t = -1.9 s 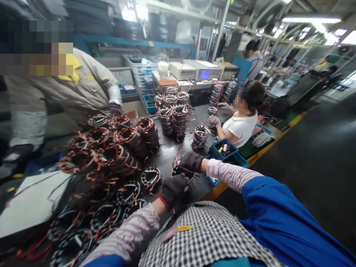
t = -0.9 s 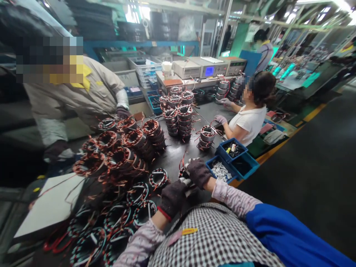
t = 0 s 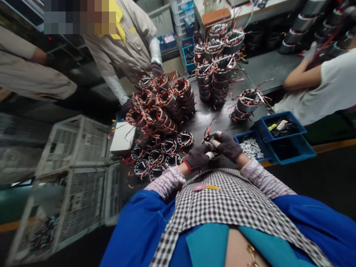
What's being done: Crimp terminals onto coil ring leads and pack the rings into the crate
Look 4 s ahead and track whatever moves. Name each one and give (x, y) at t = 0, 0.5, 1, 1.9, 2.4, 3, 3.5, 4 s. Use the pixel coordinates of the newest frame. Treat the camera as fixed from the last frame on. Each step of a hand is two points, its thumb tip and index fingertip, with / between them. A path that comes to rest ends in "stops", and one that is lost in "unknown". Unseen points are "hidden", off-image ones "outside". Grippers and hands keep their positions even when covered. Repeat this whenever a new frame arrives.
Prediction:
left hand: (213, 154)/(214, 153) (203, 147)/(205, 142) (213, 146)/(209, 138) unknown
right hand: (209, 140)/(208, 140) (210, 145)/(210, 144) (235, 138)/(237, 130) (280, 148)/(276, 147) unknown

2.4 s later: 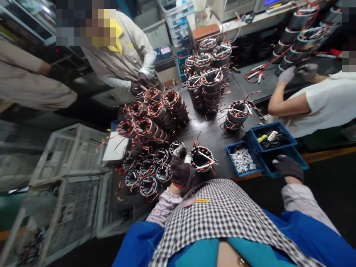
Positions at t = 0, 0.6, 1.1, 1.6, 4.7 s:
left hand: (191, 152)/(188, 147) (207, 157)/(206, 156) (201, 158)/(197, 155) (202, 157)/(200, 154) (201, 154)/(197, 147)

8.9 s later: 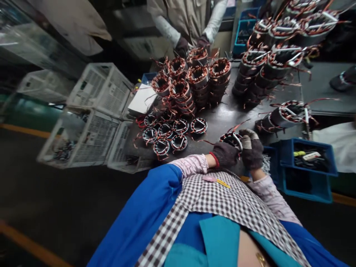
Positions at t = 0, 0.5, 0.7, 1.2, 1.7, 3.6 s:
copper-wound coil ring with white sleeves: (231, 145) (199, 142) (201, 142) stops
left hand: (234, 161)/(234, 158) (204, 150)/(202, 148) (205, 149)/(205, 147) (224, 160)/(227, 154) (228, 160)/(232, 155) (222, 150)/(222, 147)
right hand: (244, 136)/(241, 133) (243, 153)/(242, 148) (229, 147)/(232, 142) (223, 139)/(223, 139) (223, 144)/(221, 142) (228, 144)/(226, 141)

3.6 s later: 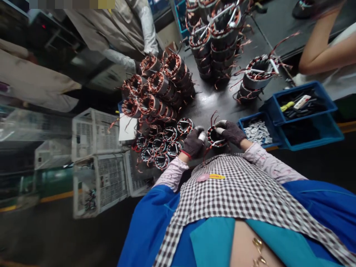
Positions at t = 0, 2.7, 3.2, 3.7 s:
right hand: (215, 130)/(212, 128) (215, 131)/(211, 129) (234, 123)/(226, 129) (235, 140)/(234, 137)

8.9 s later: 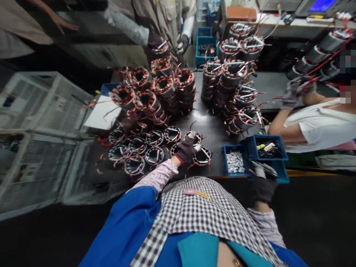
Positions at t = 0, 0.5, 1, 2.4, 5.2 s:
left hand: (202, 146)/(203, 139) (185, 178)/(187, 174) (136, 141)/(137, 139) (140, 142)/(140, 140) (102, 161)/(100, 168)
right hand: (256, 165)/(256, 162) (181, 165)/(187, 166) (201, 154)/(206, 156) (193, 140)/(198, 141) (153, 140)/(158, 137)

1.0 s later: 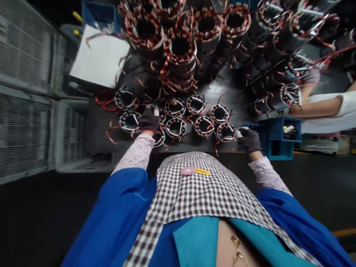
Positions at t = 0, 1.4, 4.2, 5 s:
left hand: (155, 107)/(153, 106) (158, 110)/(155, 107) (107, 129)/(104, 136) (108, 128)/(105, 134)
right hand: (233, 130)/(234, 132) (219, 115)/(223, 116) (175, 109)/(179, 106) unknown

